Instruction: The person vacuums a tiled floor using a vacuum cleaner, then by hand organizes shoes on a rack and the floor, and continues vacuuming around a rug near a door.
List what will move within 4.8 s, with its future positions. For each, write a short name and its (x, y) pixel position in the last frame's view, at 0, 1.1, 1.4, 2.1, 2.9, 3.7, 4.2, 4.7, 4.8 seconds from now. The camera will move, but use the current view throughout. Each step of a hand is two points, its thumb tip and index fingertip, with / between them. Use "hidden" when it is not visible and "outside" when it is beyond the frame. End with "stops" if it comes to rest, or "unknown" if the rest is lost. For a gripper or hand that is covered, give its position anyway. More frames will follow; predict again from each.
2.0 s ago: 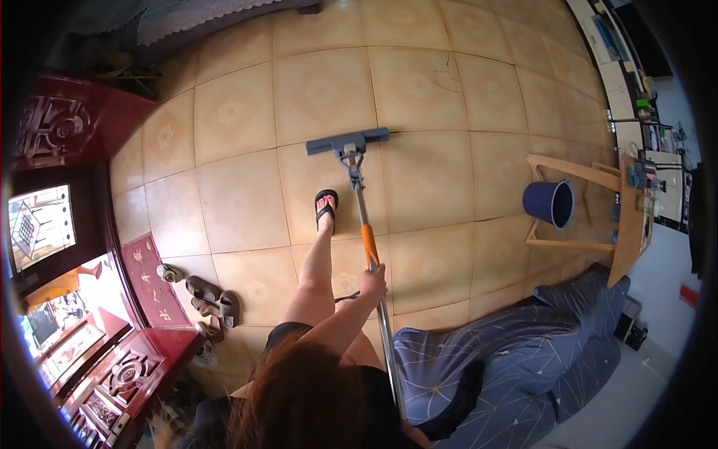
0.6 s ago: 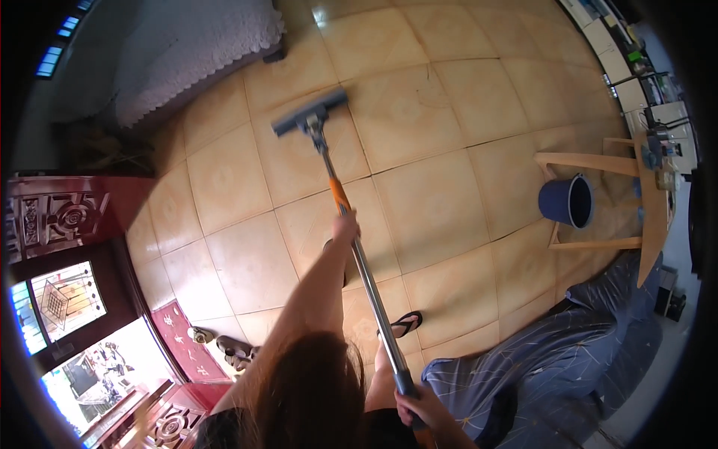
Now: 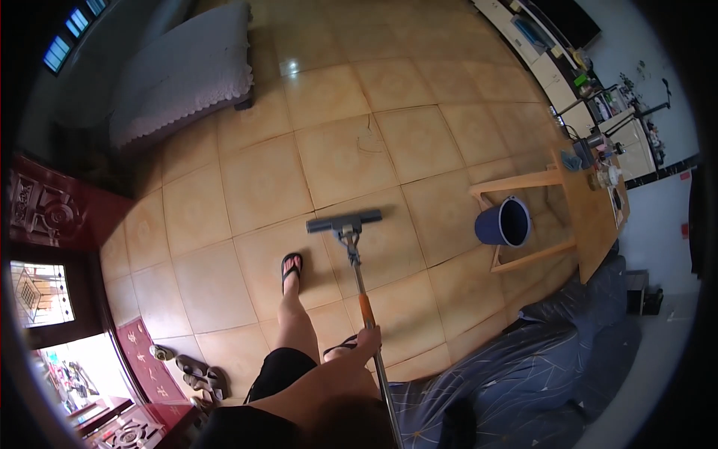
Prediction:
sponge mop with metal pole and orange grips: (367, 311) (303, 130) (261, 157) (260, 266) (188, 161) (239, 327) (164, 219) (161, 216) (164, 232)
left hand: (379, 326)/(377, 337) (323, 150)/(323, 156) (280, 174)/(281, 180) (290, 284)/(295, 295) (208, 176)/(209, 182) (265, 345)/(266, 351) (188, 237)/(187, 246) (182, 233)/(181, 238) (185, 252)/(184, 257)
right hand: (410, 439)/(408, 445) (369, 228)/(382, 241) (333, 251)/(346, 262) (363, 401)/(367, 412) (214, 229)/(216, 244) outside (173, 333)/(170, 350) (155, 329)/(153, 338) (161, 355)/(159, 365)

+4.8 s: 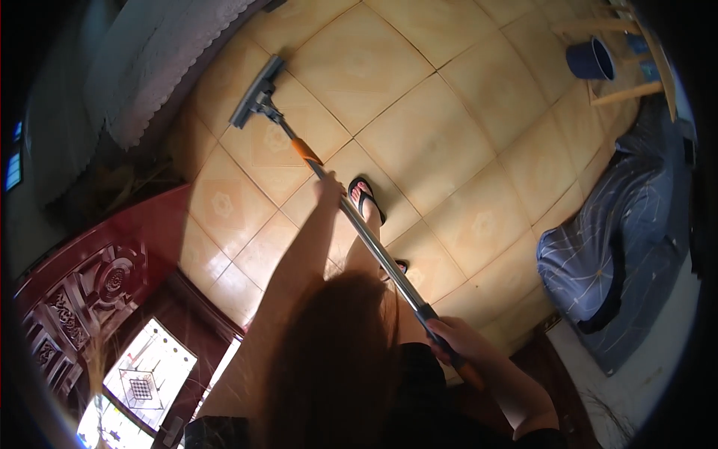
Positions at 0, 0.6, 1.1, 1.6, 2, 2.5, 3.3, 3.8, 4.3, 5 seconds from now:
sponge mop with metal pole and orange grips: (307, 155) (429, 307) (447, 144) (469, 103) (391, 246) (424, 268) (581, 180) (513, 226) (412, 287) (571, 249)
left hand: (333, 171)/(334, 179) (426, 326)/(422, 338) (431, 177)/(425, 188) (433, 107)/(427, 113) (364, 261)/(357, 267) (391, 272)/(383, 278) (550, 165)/(543, 158) (467, 212)/(465, 211) (358, 294)/(352, 290) (541, 220)/(540, 219)
right hand: (428, 324)/(429, 338) outside (403, 354)/(387, 373) (391, 268)/(372, 281) (291, 396)/(276, 401) (303, 397)/(282, 399) (535, 233)/(521, 234) (392, 324)/(381, 318) (255, 400)/(236, 390) (517, 297)/(505, 293)

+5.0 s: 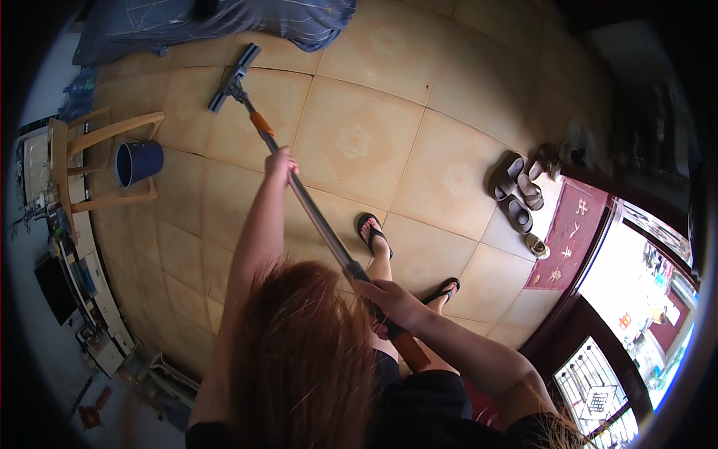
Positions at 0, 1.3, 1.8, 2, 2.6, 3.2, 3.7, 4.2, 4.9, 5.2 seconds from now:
sponge mop with metal pole and orange grips: (264, 128) (452, 243) (427, 120) (440, 156) (462, 298) (460, 276) (446, 276) (439, 212) (463, 257) (499, 261)
left hand: (287, 145)/(286, 155) (459, 277)/(454, 287) (416, 149)/(414, 157) (432, 182)/(430, 190) (464, 297)/(461, 304) (475, 244)/(476, 248) (462, 217)/(459, 224) (446, 172)/(446, 179) (455, 215)/(455, 222) (469, 226)/(468, 235)
right hand: (362, 283)/(365, 301) (488, 413)/(479, 421) (469, 322)/(457, 338) (480, 342)/(467, 355) (512, 414)/(507, 424) (604, 428)/(594, 393) unknown

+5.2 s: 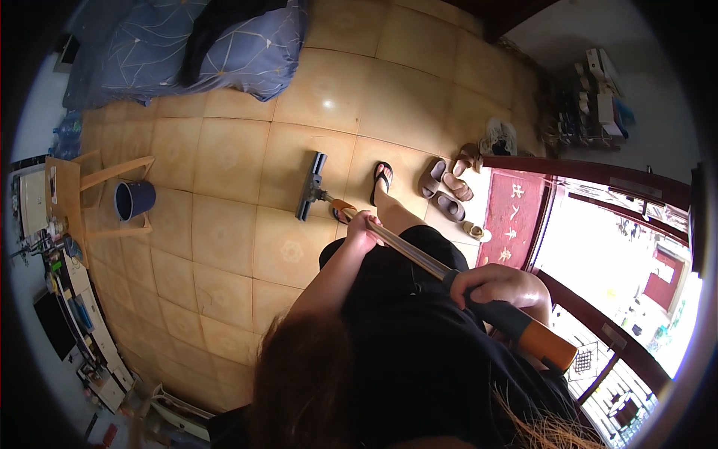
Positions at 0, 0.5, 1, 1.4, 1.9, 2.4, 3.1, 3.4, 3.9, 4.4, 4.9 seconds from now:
sponge mop with metal pole and orange grips: (347, 210) (363, 220) (376, 233) (407, 189) (396, 90) (378, 19) (439, 173) (442, 132) (429, 99) (445, 39) (453, 145)
left hand: (370, 210)/(369, 216) (385, 227)/(382, 232) (389, 238)/(385, 244) (408, 205)/(404, 213) (396, 122)/(396, 135) (365, 44)/(367, 52) (433, 205)/(431, 218) (433, 163)/(430, 173) (427, 125)/(421, 132) (425, 53)/(421, 57) (444, 169)/(437, 182)
right hand: (511, 350)/(460, 302) (496, 320)/(475, 298) (484, 339)/(472, 328) (490, 329)/(476, 313) (469, 206)/(462, 209) (426, 90)/(420, 91) (481, 318)/(467, 314) (480, 273)/(465, 265) (463, 216)/(450, 216) (462, 106)/(448, 107) (461, 284)/(451, 275)

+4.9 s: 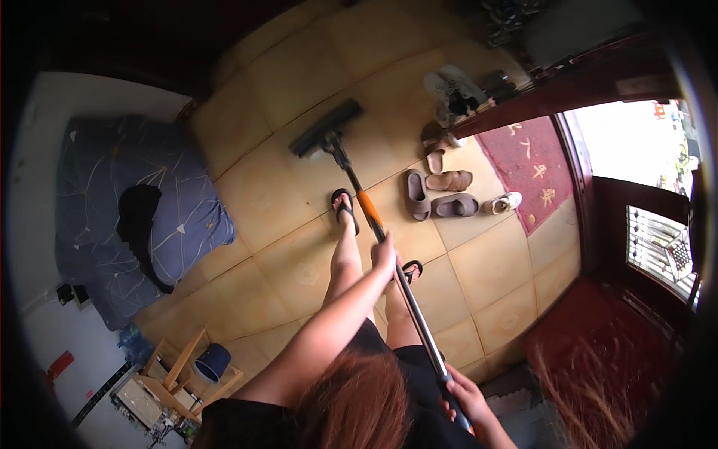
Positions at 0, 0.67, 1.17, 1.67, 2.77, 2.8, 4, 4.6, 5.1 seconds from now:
sponge mop with metal pole and orange grips: (370, 211) (373, 145) (362, 42) outside (281, 39) (278, 47) (310, 19) outside (288, 44)
left hand: (389, 229)/(392, 252) (390, 175)/(389, 193) (379, 81)/(378, 89) (375, 35)/(372, 44) (272, 75)/(260, 80) (266, 84)/(254, 90) (296, 55)/(285, 57) (363, 15)/(353, 15) (268, 75)/(254, 78)
right hand: (449, 386)/(443, 368) (419, 349)/(414, 331) (373, 164)/(372, 165) (346, 36)/(340, 59) (133, 118)/(130, 124) (125, 129)/(126, 136) (152, 70)/(150, 77) (246, 1)/(239, 4) (125, 101)/(120, 103)

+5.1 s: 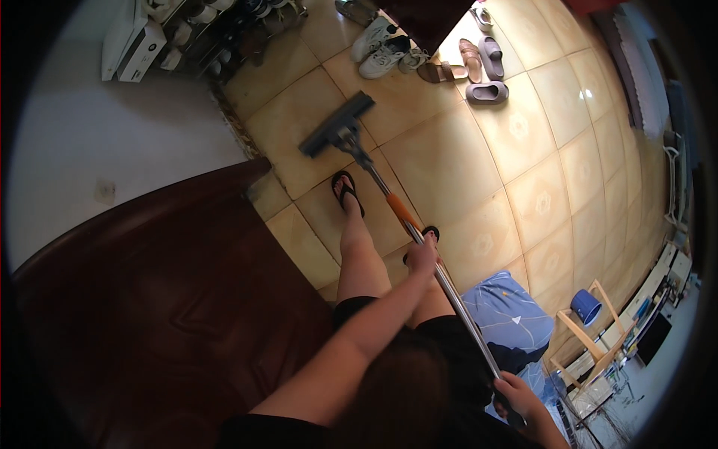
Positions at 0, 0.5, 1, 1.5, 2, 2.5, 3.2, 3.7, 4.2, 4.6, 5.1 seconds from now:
sponge mop with metal pole and orange grips: (403, 213) (326, 131) (359, 156) (454, 274) (457, 196) (504, 307) (537, 350) (503, 364) (497, 361) (501, 360) (509, 312)
left hand: (425, 234)/(428, 249) (346, 153)/(347, 168) (367, 175)/(369, 189) (467, 297)/(465, 308) (443, 212)/(440, 224) (491, 304)/(485, 314) (461, 215)/(451, 225) (462, 213)/(454, 220) (437, 232)/(426, 233) (338, 273)/(339, 272) (282, 277)/(287, 279)
right hand: (495, 380)/(491, 386) (413, 301)/(414, 313) (442, 316)/(438, 323) (487, 425)/(484, 426) (480, 361)/(474, 368) (509, 422)/(505, 422) (531, 380)/(534, 377) (491, 415)/(491, 416) (490, 401)/(494, 400) (509, 381)/(511, 379) (501, 256)/(510, 238)

